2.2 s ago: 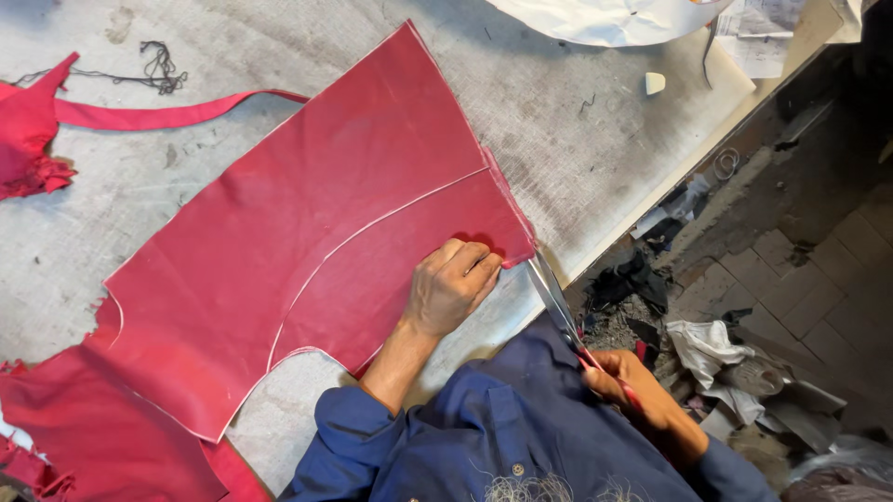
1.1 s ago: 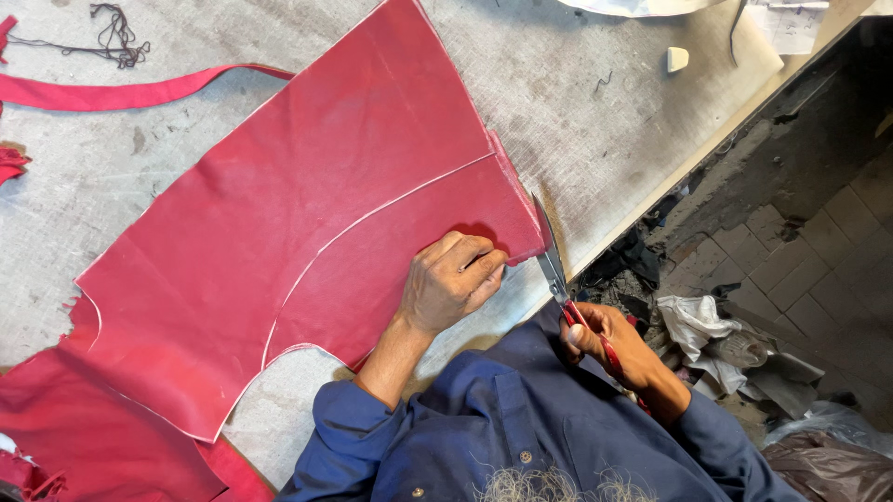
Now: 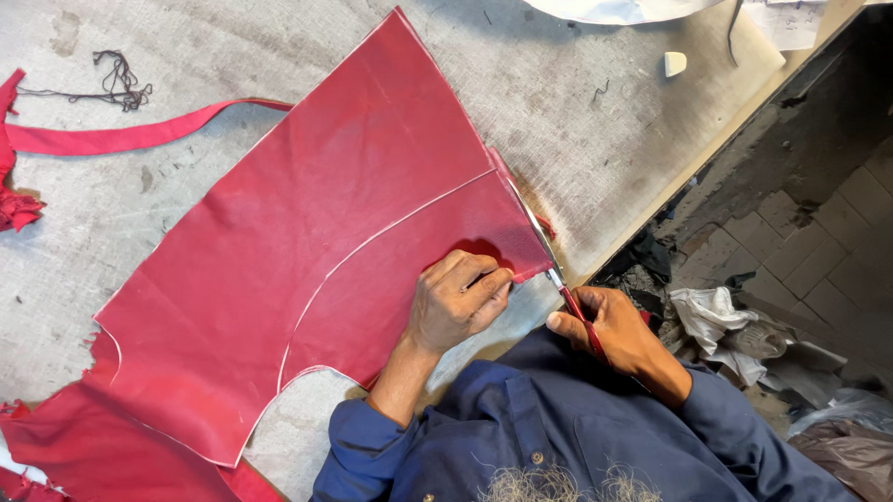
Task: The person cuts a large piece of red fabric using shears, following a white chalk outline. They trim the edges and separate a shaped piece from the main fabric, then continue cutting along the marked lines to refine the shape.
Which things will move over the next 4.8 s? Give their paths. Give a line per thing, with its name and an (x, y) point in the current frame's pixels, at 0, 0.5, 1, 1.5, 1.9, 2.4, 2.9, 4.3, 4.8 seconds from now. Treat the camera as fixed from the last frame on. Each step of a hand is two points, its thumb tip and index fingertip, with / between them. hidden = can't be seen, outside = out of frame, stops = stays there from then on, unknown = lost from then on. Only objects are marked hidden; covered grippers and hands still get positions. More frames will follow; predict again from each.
red-handled shears: (560, 280) (552, 272) (543, 254) (697, 231) (626, 67) (565, 46) stops
long red leather panel: (290, 227) (283, 224) (276, 228) (240, 267) (240, 267) (207, 264) (172, 334) hidden hidden
short curved red leather panel: (398, 276) (386, 272) (380, 275) (389, 303) (389, 303) (352, 312) (312, 338) hidden hidden
large red leather hide: (105, 453) (105, 453) (105, 453) (105, 453) (105, 453) (105, 453) (105, 453) (153, 486) (163, 469)
left hand: (507, 281)/(507, 273) (495, 278)/(495, 268) (489, 285)/(489, 277) (642, 402)/(647, 365) (609, 261)/(614, 228) (432, 219)/(364, 190) (357, 378)/(312, 356) outside outside
right hand: (549, 319)/(565, 325) (533, 307)/(549, 316) (519, 294)/(547, 308) (677, 312)/(675, 325) (682, 158)/(687, 128) (446, 187)/(457, 164) (339, 241)/(371, 225) unknown

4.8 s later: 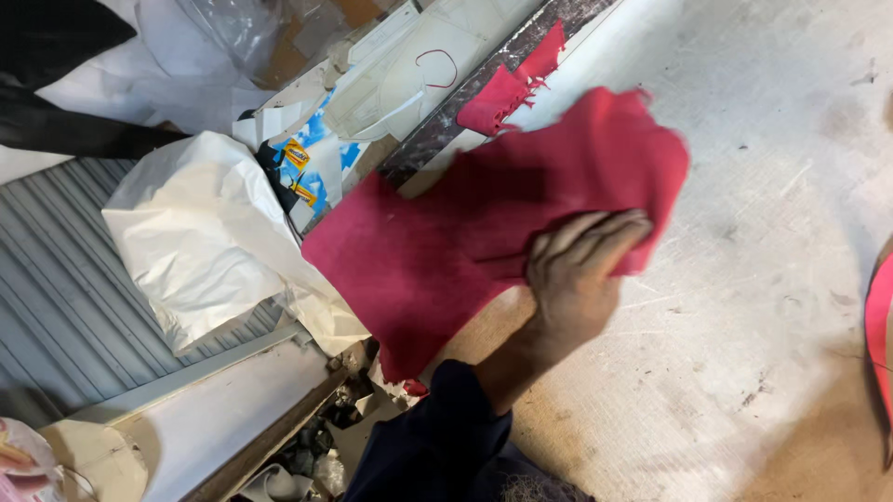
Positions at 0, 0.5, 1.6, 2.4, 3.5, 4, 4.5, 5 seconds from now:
large red leather hide: (488, 223) (529, 309) outside (717, 371) (677, 392) (698, 405) (591, 355) (608, 356)
left hand: (616, 258)/(644, 232) outside (813, 81)/(773, 112) (452, 346)/(464, 342) (505, 296)/(486, 249) (521, 247)/(518, 241) (449, 238)/(434, 189) (596, 382)/(617, 321)

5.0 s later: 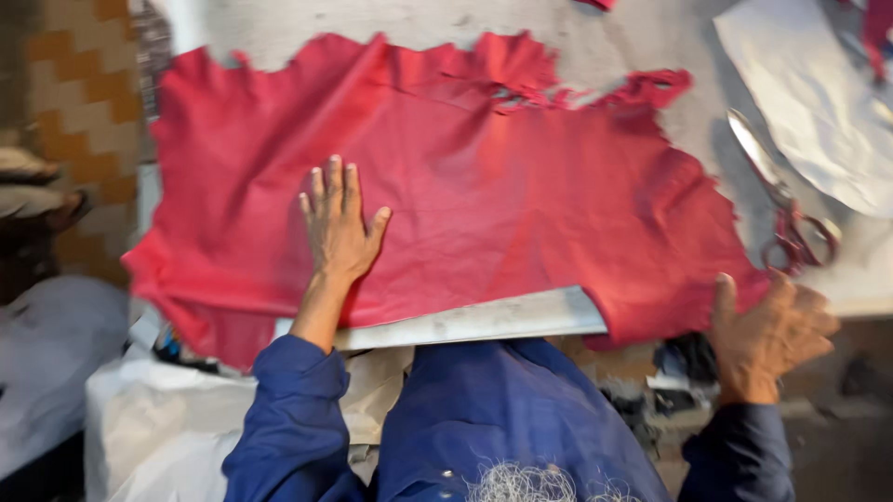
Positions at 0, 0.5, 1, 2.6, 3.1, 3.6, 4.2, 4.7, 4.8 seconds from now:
large red leather hide: (433, 195) (428, 195) (447, 187) (384, 155) (414, 178) (430, 182) (406, 182) (459, 174) (447, 180)
left hand: (389, 205)/(347, 157) (329, 216)/(271, 179) (505, 269)/(484, 204) (154, 185)/(126, 172) (212, 256)/(197, 264) (252, 248)/(210, 222) (515, 218)/(473, 160) (690, 267)/(675, 249) (606, 283)/(592, 282)
right hand: (717, 283)/(766, 277) (659, 173)/(679, 177) (653, 201)/(682, 167) (609, 168)/(618, 147) (635, 232)/(657, 184) (685, 224)/(729, 216) (704, 222)/(741, 207) (747, 163)/(752, 157) (714, 210)/(709, 204)

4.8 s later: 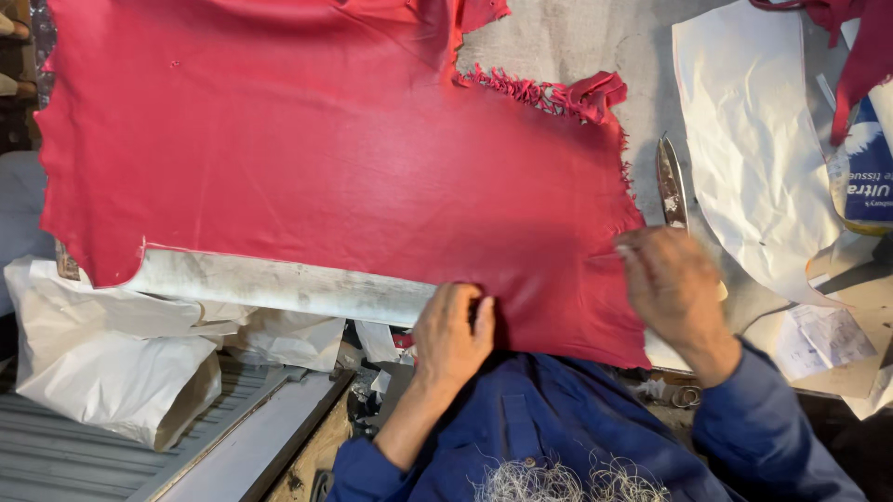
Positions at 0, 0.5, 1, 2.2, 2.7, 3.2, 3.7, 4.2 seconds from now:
long red leather panel: hidden hidden hidden outside outside outside (679, 15) (481, 213)
large red leather hide: (342, 153) (345, 157) (361, 148) (321, 135) stops
left hand: (495, 301)/(482, 297) (502, 310)/(495, 310) (474, 379)/(467, 344) (550, 241)/(516, 163) (633, 261)/(626, 188) (633, 255)/(626, 184) (552, 205)/(559, 134) (364, 246)/(416, 231)
right hand: (627, 252)/(623, 244) (572, 376)/(574, 364) (612, 366)/(603, 362) (620, 119)/(639, 95) outside outside outside (540, 222)/(555, 203)

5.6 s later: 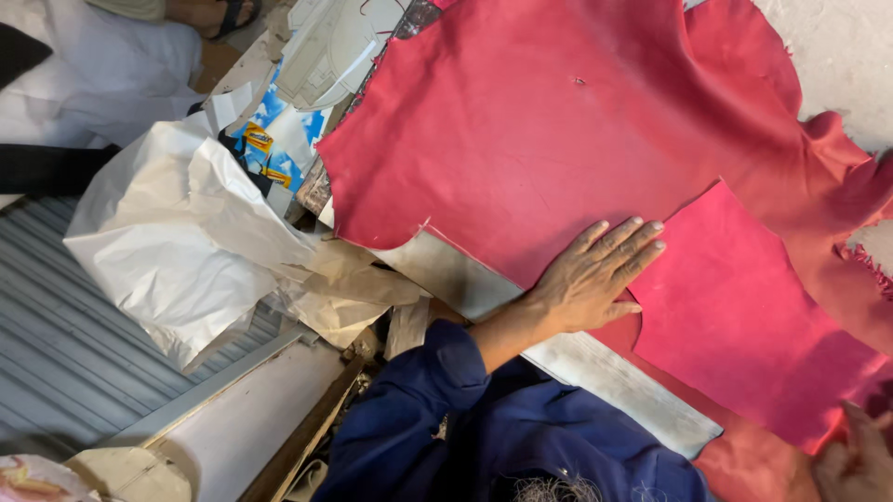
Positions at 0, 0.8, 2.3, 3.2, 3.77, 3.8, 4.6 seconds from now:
long red leather panel: (746, 314) (758, 291) (646, 266) (624, 280) (632, 293) stops
left hand: (636, 308)/(657, 242) (534, 185)/(490, 83) (490, 226)/(497, 204) (536, 267)/(543, 231) (548, 268)/(554, 231) (549, 269)/(555, 231) (543, 257)/(551, 222)
right hand: (805, 391)/(834, 371) (728, 354)/(766, 325) (604, 303)/(633, 260) (744, 438)/(784, 401) (794, 437)/(802, 439) (793, 438)/(802, 442) (774, 451)/(779, 471)

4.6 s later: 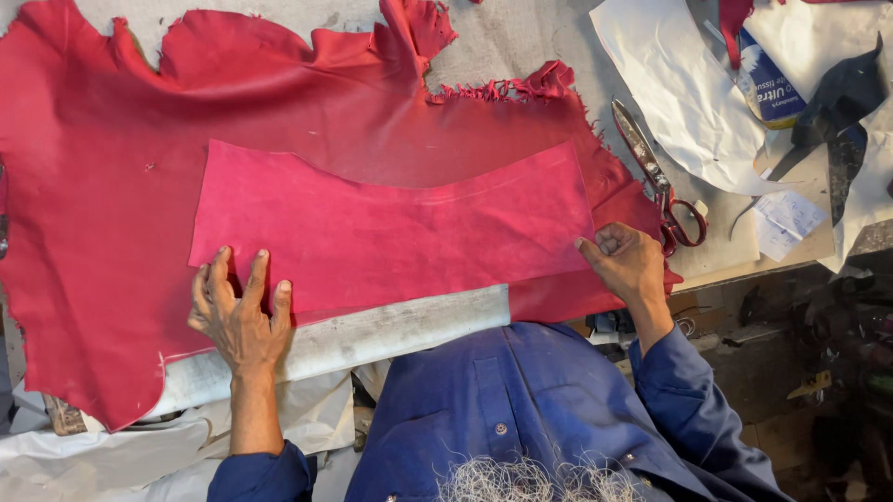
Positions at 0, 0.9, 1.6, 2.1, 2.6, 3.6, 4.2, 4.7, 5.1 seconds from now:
red-handled shears: (660, 184) (660, 184) (631, 182) hidden hidden (716, 237) (701, 239) (675, 240) (645, 245)
long red leather panel: (393, 237) (423, 234) stops
large red leather hide: (300, 128) (300, 128) (300, 128) hidden hidden (473, 117) (479, 115) (487, 108) (492, 104)
left hand: (290, 282)/(269, 254) (266, 292)/(229, 263) (607, 282)/(611, 273) unknown
right hand: (579, 244)/(599, 252) (685, 229)/(689, 217) (637, 239)/(641, 208) unknown

